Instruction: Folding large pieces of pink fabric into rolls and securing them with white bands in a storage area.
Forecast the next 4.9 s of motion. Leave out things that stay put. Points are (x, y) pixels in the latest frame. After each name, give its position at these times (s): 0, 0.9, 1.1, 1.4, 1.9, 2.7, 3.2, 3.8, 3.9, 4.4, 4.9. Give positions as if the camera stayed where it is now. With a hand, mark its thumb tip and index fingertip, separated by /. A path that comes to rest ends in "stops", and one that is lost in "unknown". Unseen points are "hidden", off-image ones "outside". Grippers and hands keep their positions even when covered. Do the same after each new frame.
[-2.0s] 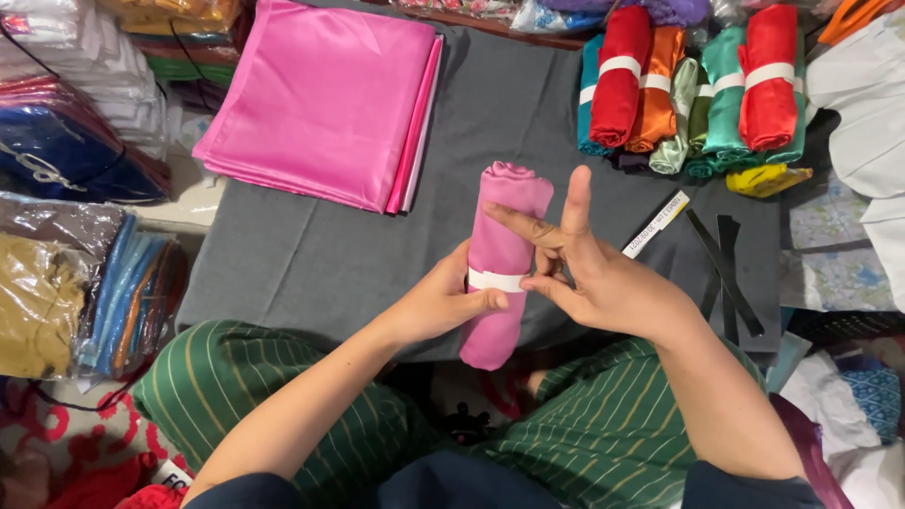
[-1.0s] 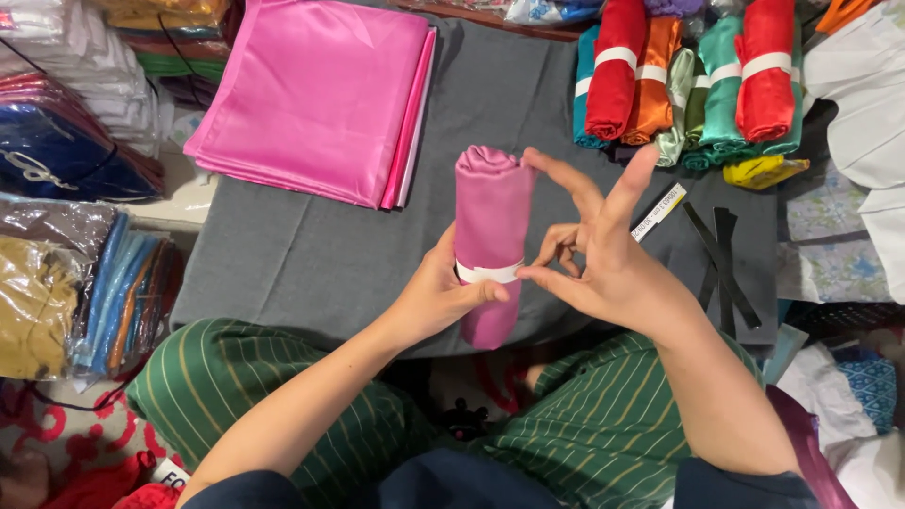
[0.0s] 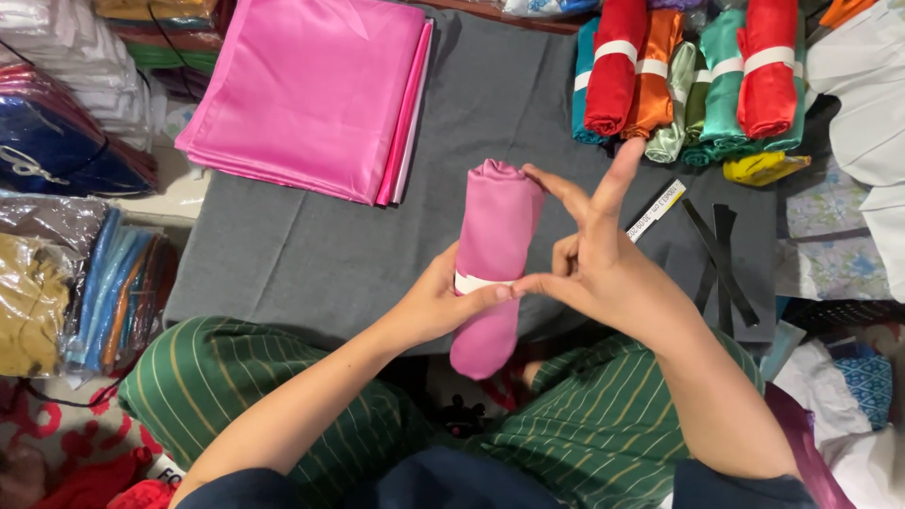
pink fabric roll with white band: (492, 269) (471, 260) (441, 222) (434, 216) (422, 216) (424, 220) (453, 194) (666, 58) (710, 51) (703, 64) (704, 61)
left hand: (508, 289)/(503, 269) (462, 250)/(503, 257) (444, 220)/(468, 213) (455, 226)/(441, 191) (443, 223)/(433, 197) (343, 165)/(362, 117) (377, 150)/(366, 128) (364, 155)/(375, 143) (374, 162)/(386, 151) (374, 168)/(387, 161) (379, 175)/(390, 169)
right hand: (522, 278)/(634, 148) (535, 259)/(542, 150) (542, 242)/(525, 176) (496, 274)/(491, 229) (471, 278)/(456, 240) (488, 297)/(494, 221) (545, 243)/(554, 183) (732, 121)/(711, 127) (742, 112)/(726, 120) (708, 121)/(712, 141) (764, 123)/(697, 133)

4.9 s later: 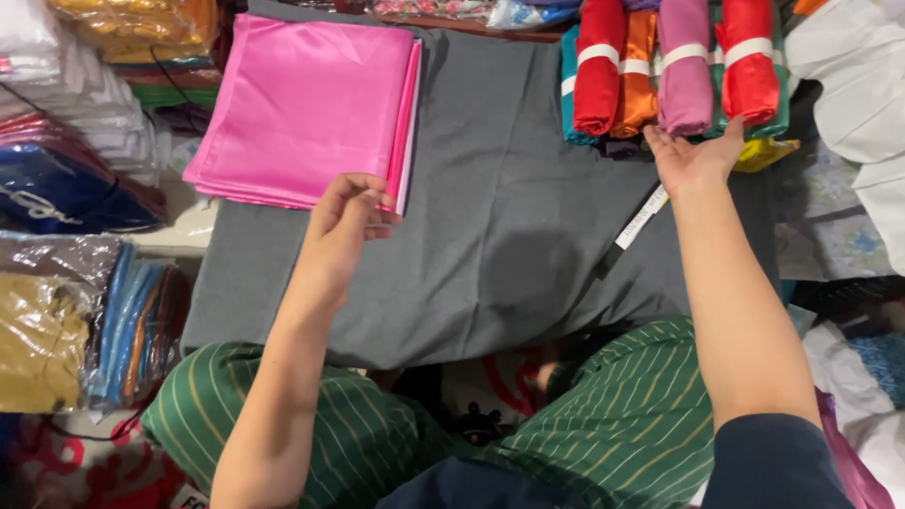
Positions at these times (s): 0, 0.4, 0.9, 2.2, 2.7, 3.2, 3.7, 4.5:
light pink fabric sheet: (307, 110) (307, 110) (307, 110) (294, 116) (419, 242) (427, 289) (500, 282) (455, 209)
left hand: (373, 196)/(384, 189) (405, 229)/(403, 220) (415, 254)/(415, 234) (372, 209)/(374, 202) (482, 248)/(497, 232) (404, 225)/(396, 158) (425, 272)/(425, 255) (427, 309)/(407, 262)
right hand: (745, 117)/(682, 131) (711, 126)/(674, 149) (740, 85)/(677, 92) (483, 235)/(469, 201) (482, 212)/(500, 183) (531, 290)/(466, 305) (619, 234)/(565, 205) (542, 313)/(506, 269)

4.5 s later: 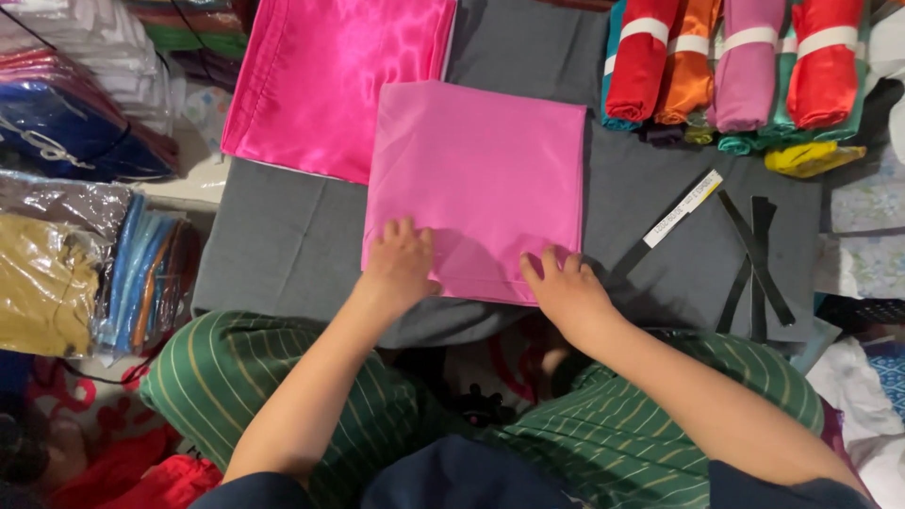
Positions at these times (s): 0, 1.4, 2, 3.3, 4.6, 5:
light pink fabric sheet: (478, 191) (484, 236) stops
red fabric roll with white band: (641, 45) (641, 45) (565, 54) outside outside (867, 67)
left hand: (440, 292)/(423, 241) (424, 291)/(417, 235) (452, 269)/(464, 221) (454, 260)/(456, 238) (454, 267)/(460, 237) (458, 288)/(458, 234)
right hand: (557, 307)/(526, 259) (577, 251)/(564, 226) (542, 133)/(537, 88) (881, 83)/(888, 93) (860, 86)/(845, 115) (801, 116)/(787, 186)

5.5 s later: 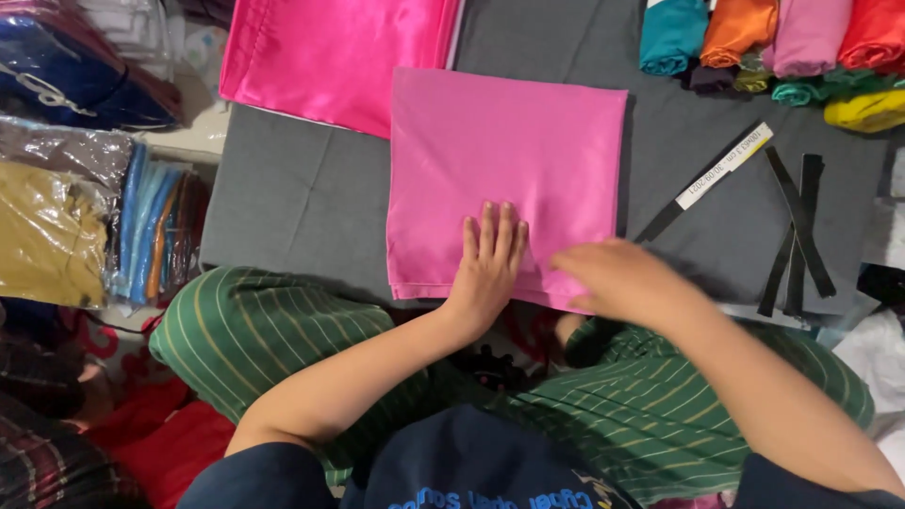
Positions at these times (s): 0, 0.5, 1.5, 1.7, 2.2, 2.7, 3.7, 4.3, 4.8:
light pink fabric sheet: (505, 187) (505, 187) (509, 188) (512, 195) (516, 88) (509, 126) (512, 114) (514, 111) (516, 172)
left hand: (507, 259)/(522, 221) (499, 271)/(528, 226) (348, 196)/(377, 194) (391, 244)/(395, 258) (439, 119)/(415, 6) (432, 230)/(406, 203) (404, 249)/(429, 229) (412, 247)/(438, 218) (394, 305)/(378, 294)
right hand: (575, 306)/(558, 267) (561, 306)/(534, 288) (657, 194)/(634, 128) (635, 283)/(593, 228) outside (592, 277)/(592, 227) (605, 279)/(554, 250) (652, 274)/(601, 246) (659, 324)/(614, 332)

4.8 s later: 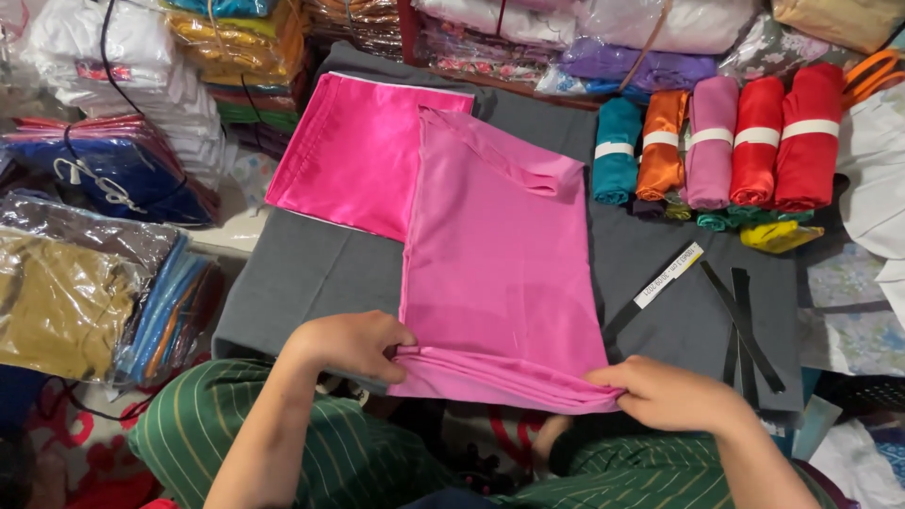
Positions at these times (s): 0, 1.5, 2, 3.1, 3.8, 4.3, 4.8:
light pink fabric sheet: (498, 266) (503, 260) (502, 267) (502, 259) (503, 250) stops
left hand: (392, 373)/(380, 361) (412, 342)/(401, 306) (469, 325)/(471, 268) (443, 287)/(453, 259) (456, 315)/(449, 287) (454, 362)/(486, 306) (439, 354)/(461, 317)
right hand: (622, 397)/(584, 405) (602, 334)/(597, 294) (535, 290)/(520, 274) (579, 294)/(559, 266) (558, 320)/(548, 279) (543, 370)/(507, 319) (608, 375)/(551, 334)

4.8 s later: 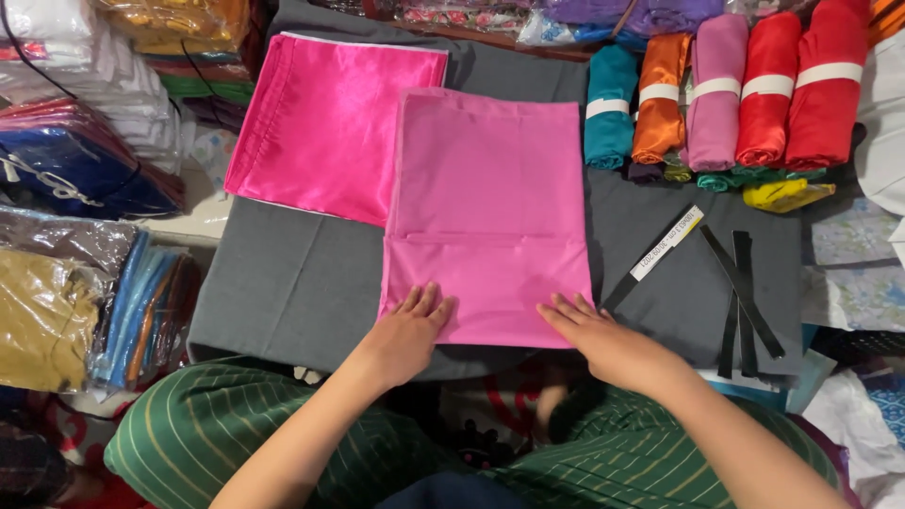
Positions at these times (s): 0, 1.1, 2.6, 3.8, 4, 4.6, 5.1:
light pink fabric sheet: (488, 223) (488, 263) (484, 236) (486, 223) (486, 223) (486, 223) (493, 223)
left hand: (426, 344)/(447, 302) (386, 290)/(404, 284) (416, 278)/(416, 232) (451, 327)/(439, 266) (433, 358)/(432, 277) (392, 349)/(416, 293) (418, 328)/(417, 297)
right hand: (602, 357)/(542, 317) (609, 310)/(568, 284) (569, 282)/(555, 251) (523, 298)/(510, 257) (538, 312)/(522, 273) (551, 350)/(507, 311) (624, 374)/(554, 322)

